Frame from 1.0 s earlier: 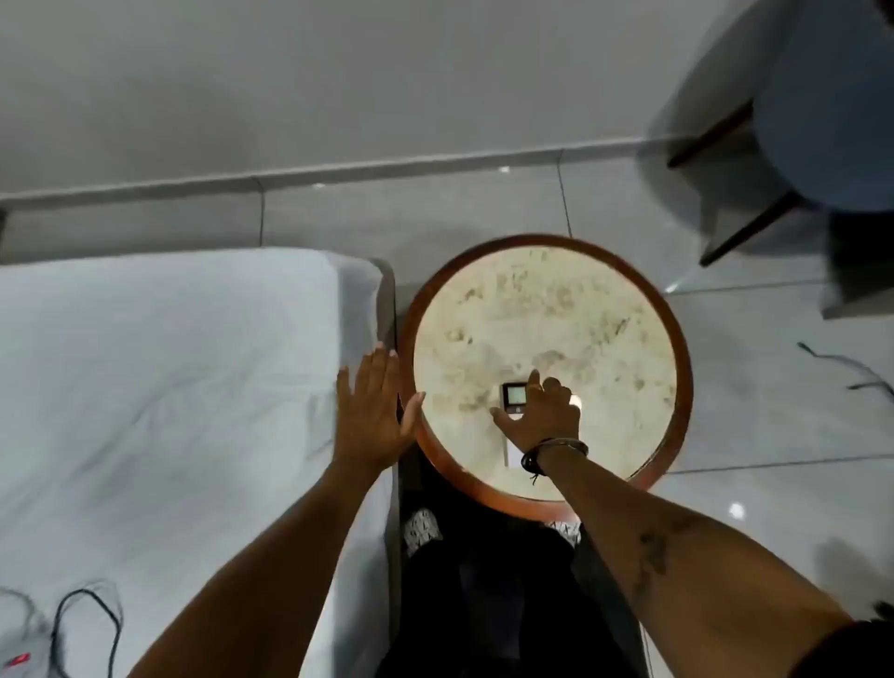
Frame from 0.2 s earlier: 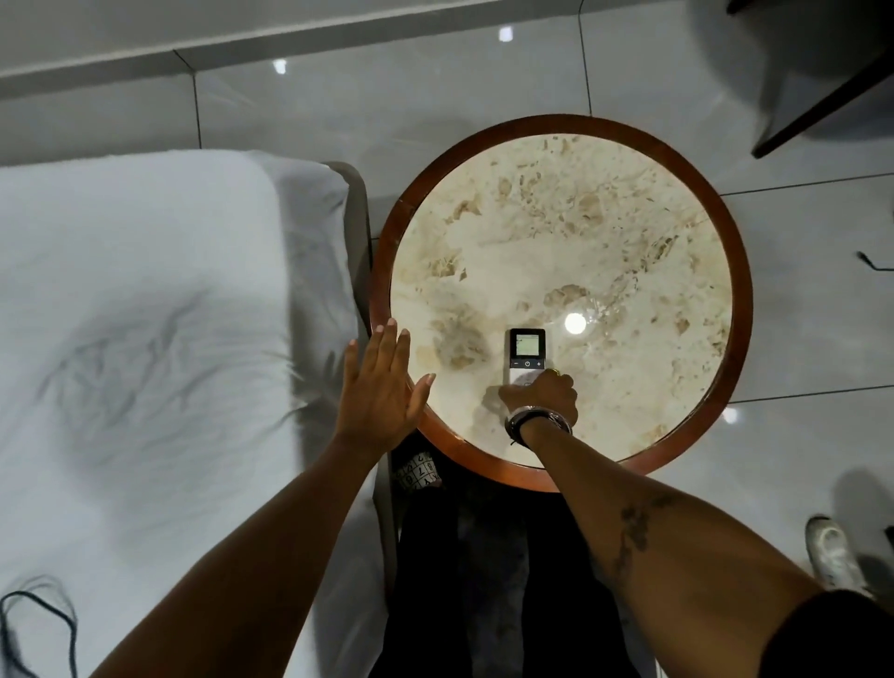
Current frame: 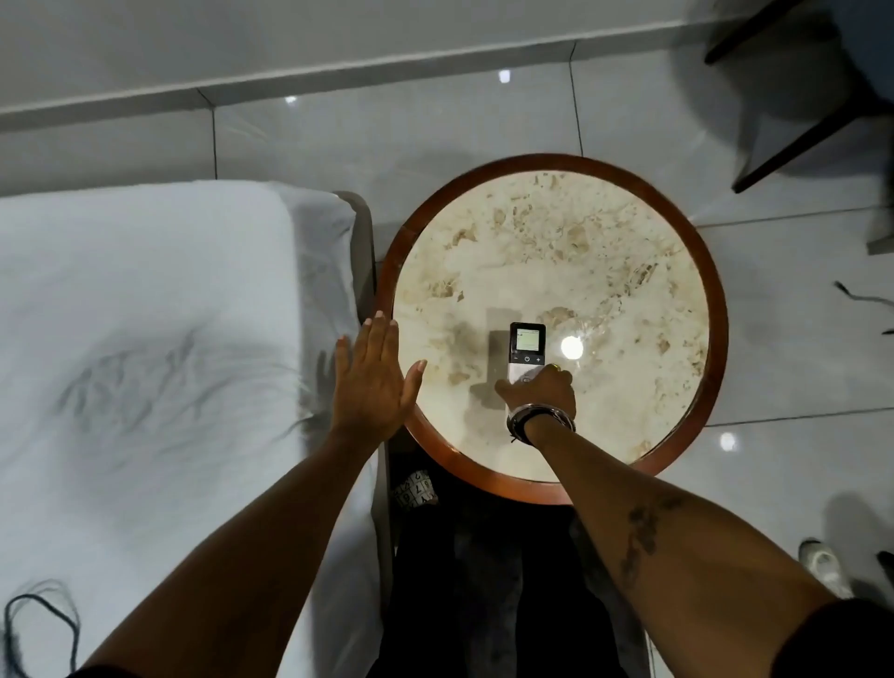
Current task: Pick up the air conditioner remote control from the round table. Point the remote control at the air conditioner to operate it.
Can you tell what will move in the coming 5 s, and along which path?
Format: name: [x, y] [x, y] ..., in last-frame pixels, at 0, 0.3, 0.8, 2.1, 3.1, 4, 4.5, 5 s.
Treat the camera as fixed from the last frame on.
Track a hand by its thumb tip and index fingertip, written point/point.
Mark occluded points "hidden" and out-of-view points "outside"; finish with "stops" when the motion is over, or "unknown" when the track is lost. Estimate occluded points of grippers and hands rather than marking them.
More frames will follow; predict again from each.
white remote control with black display: [525, 373] [547, 254] hidden hidden hidden hidden hidden hidden
left hand: [418, 360]/[390, 324] [408, 258]/[371, 202] unknown
right hand: [498, 384]/[533, 382] [510, 273]/[562, 261] unknown

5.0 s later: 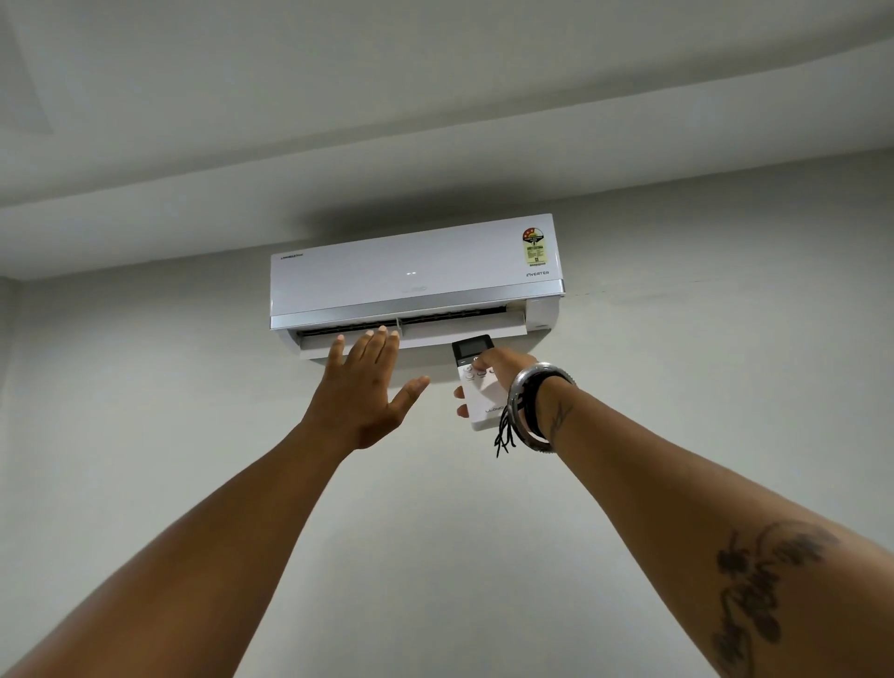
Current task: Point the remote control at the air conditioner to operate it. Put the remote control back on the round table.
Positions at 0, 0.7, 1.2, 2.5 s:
left hand: [420, 379]/[392, 333] [422, 372]/[395, 322] [428, 345]/[400, 298] outside
right hand: [477, 375]/[472, 379] [451, 361]/[459, 367] [455, 370]/[497, 361] unknown

